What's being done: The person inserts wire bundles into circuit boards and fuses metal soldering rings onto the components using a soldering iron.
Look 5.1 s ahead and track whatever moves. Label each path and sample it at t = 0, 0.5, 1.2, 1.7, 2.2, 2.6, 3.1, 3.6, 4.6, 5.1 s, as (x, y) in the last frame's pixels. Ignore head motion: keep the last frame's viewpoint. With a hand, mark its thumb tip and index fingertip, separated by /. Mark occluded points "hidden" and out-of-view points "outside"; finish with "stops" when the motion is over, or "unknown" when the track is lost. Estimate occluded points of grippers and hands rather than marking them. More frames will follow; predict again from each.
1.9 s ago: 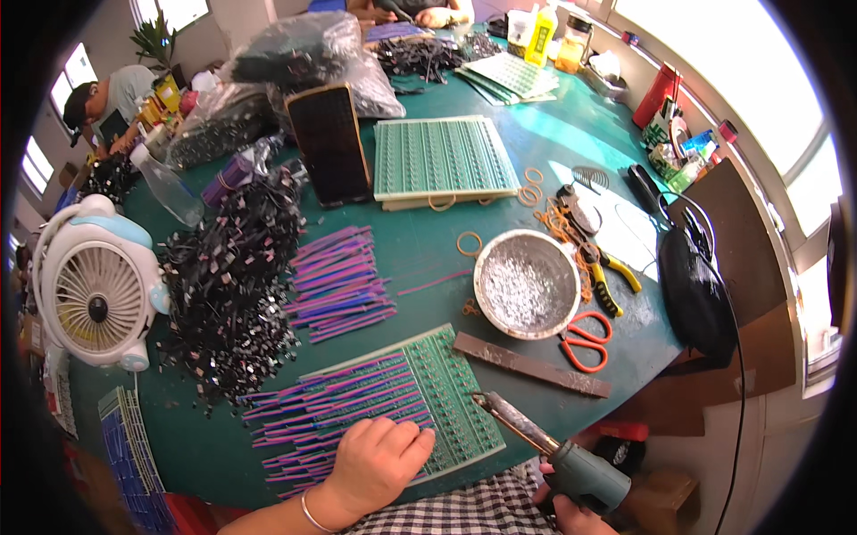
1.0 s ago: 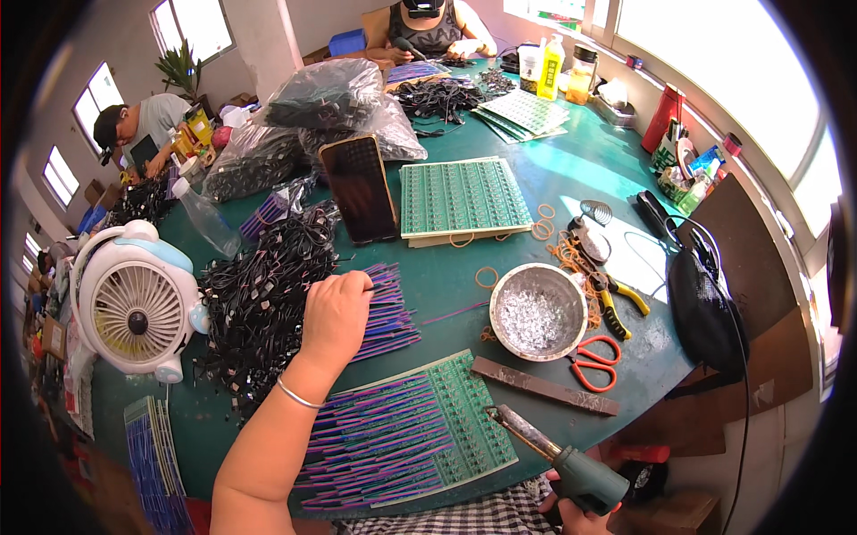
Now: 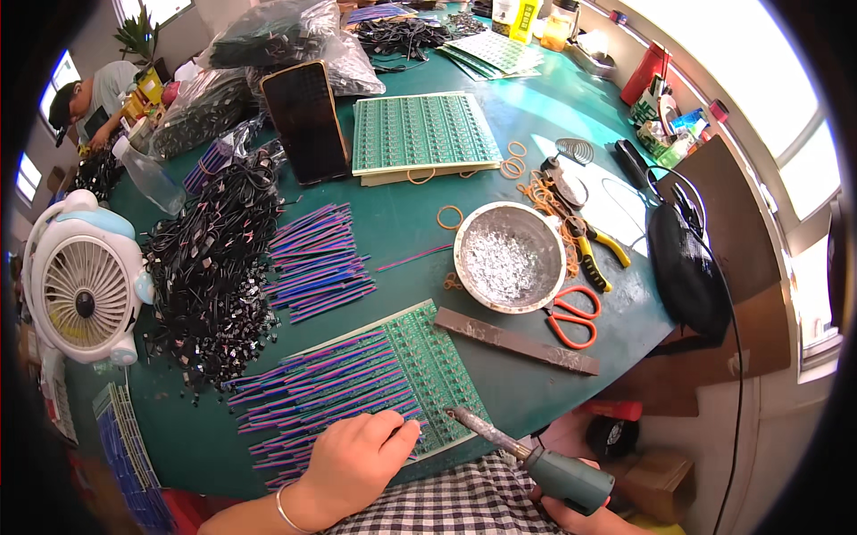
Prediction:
green soldering gun: (556, 475) (544, 475) (541, 477) (539, 480) (542, 480) (542, 479) (540, 482) (633, 401) (551, 478) (542, 483)
bunch of blue and pink wires: (419, 429) (417, 430) (420, 434) (422, 435) (422, 437) (420, 434) (420, 435) (416, 436) (425, 438) (425, 446)
right hand: (532, 492)/(545, 462) (527, 495)/(533, 468) (524, 499)/(535, 463) (523, 505)/(538, 465) (524, 503)/(534, 470) (526, 503)/(540, 466) (523, 504)/(531, 469) (582, 407)/(585, 388) (532, 498)/(543, 469) (529, 501)/(537, 472)

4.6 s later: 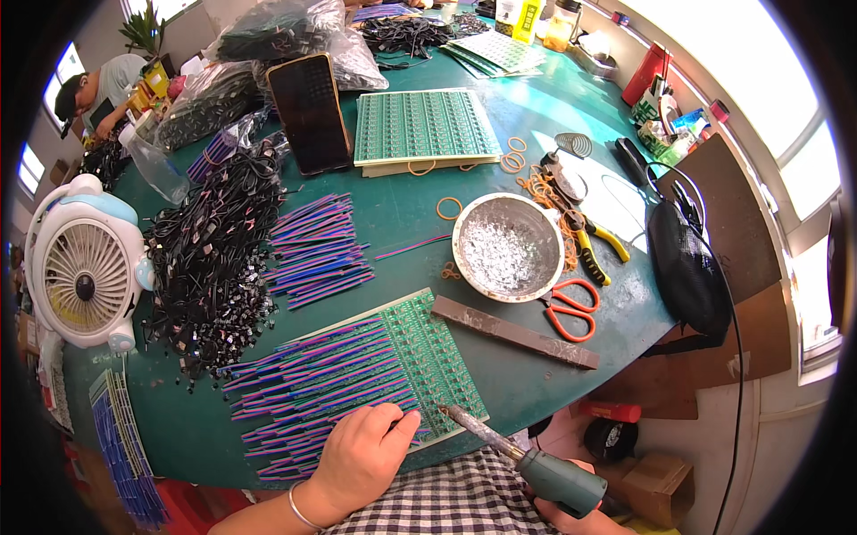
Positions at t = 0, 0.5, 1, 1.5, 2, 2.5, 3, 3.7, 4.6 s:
bunch of blue and pink wires: (420, 431) (420, 438) (420, 440) (420, 439) (423, 439) (423, 440) (420, 439) (416, 452) (420, 446)
left hand: (404, 437)/(415, 420) (402, 438)/(414, 425) (400, 439)/(413, 425) (400, 438)/(413, 425) (402, 438)/(415, 425) (405, 439)/(416, 426) (402, 441)/(415, 426) (403, 450)/(412, 438) (406, 443)/(416, 433)

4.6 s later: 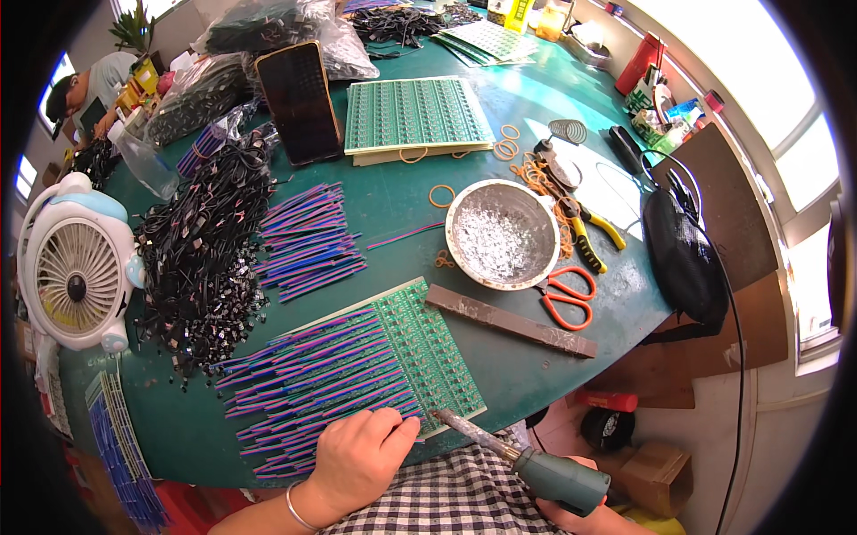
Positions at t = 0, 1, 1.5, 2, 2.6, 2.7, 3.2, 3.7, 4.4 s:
green soldering gun: (548, 475) (551, 480) (552, 482) (548, 481) (544, 480) (562, 480) (543, 479) (634, 326) (565, 482)

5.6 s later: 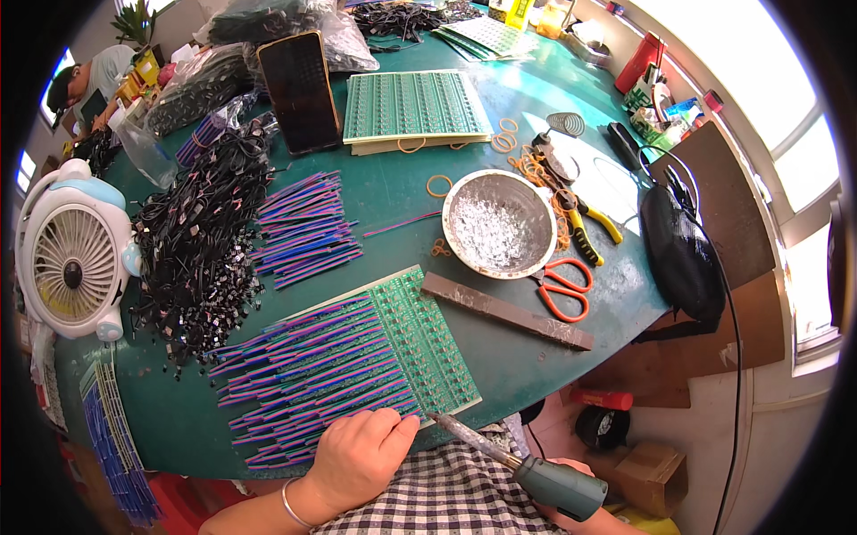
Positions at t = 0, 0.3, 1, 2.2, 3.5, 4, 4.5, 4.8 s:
green soldering gun: (546, 481) (538, 480) (545, 485) (538, 481) (612, 285) (584, 280) (563, 285) (563, 290)
bunch of blue and pink wires: hidden hidden hidden hidden hidden hidden (314, 212) (291, 241)
left hand: (400, 437)/(413, 425) (403, 437)/(413, 426) (404, 438)/(415, 426) (402, 440)/(413, 427) (305, 329)/(305, 318) (317, 239)/(318, 225) (306, 226)/(311, 211) (288, 225)/(300, 214)
right hand: (523, 496)/(527, 461) (525, 494)/(524, 467) (525, 498)/(522, 468) (525, 496)/(522, 469) (594, 324)/(596, 288) (578, 321)/(569, 292) (557, 321)/(547, 292) (555, 327)/(547, 295)

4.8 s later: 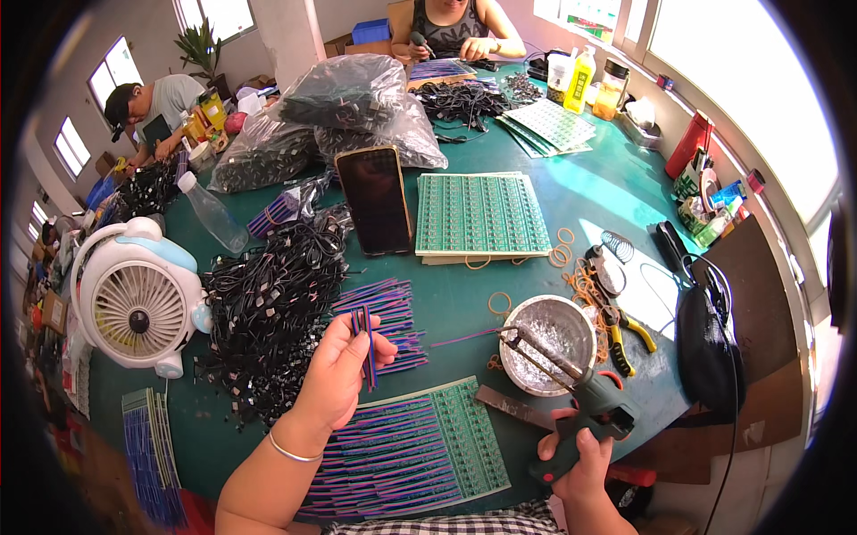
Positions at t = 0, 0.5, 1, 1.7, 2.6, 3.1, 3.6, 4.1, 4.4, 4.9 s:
green soldering gun: (595, 399) (579, 398) (606, 369) (519, 421) (573, 416) (596, 454) (559, 473) (545, 467) (555, 470) (554, 472)
bunch of blue and pink wires: (364, 342) (376, 361) (375, 361) (452, 463) (415, 419) (445, 416) (449, 423) stops
left hand: (363, 330)/(373, 318) (381, 358)/(387, 343) (383, 358)/(378, 348) (441, 464)/(440, 455) (426, 431)/(433, 418) (431, 415)/(441, 401) stops
right hand: (582, 432)/(581, 399) (571, 434)/(557, 403) (597, 405)/(584, 370) (480, 464)/(485, 445) (534, 458)/(534, 440) (567, 485)/(561, 468) (524, 506)/(532, 479) (525, 494)/(533, 474) stops

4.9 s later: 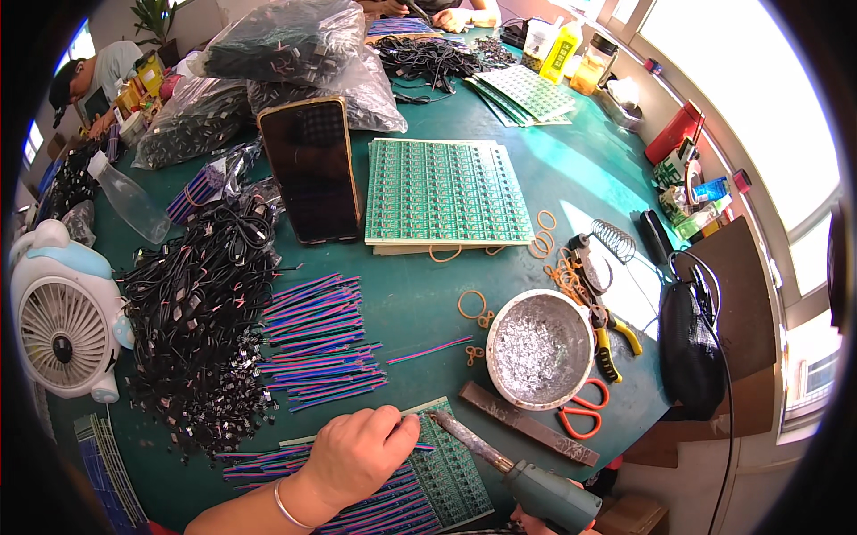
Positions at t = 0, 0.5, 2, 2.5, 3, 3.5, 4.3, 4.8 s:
green soldering gun: (538, 488) (538, 488) (563, 476) (559, 474) (545, 494) (533, 491) (554, 495) (561, 486)
bunch of blue and pink wires: (423, 447) (424, 448) (411, 455) (384, 439) (416, 445) stops
left hand: (398, 438)/(408, 424) (399, 438)/(409, 423) (420, 468)/(424, 453) (413, 458)/(403, 444) (396, 445)/(412, 431) stops
right hand: (510, 510)/(521, 489) (504, 518)/(520, 485) (531, 509)/(539, 474) (533, 508)/(538, 477) (525, 515)/(530, 490) (516, 517)/(522, 499) (526, 512)/(539, 484) (530, 516)/(544, 478)

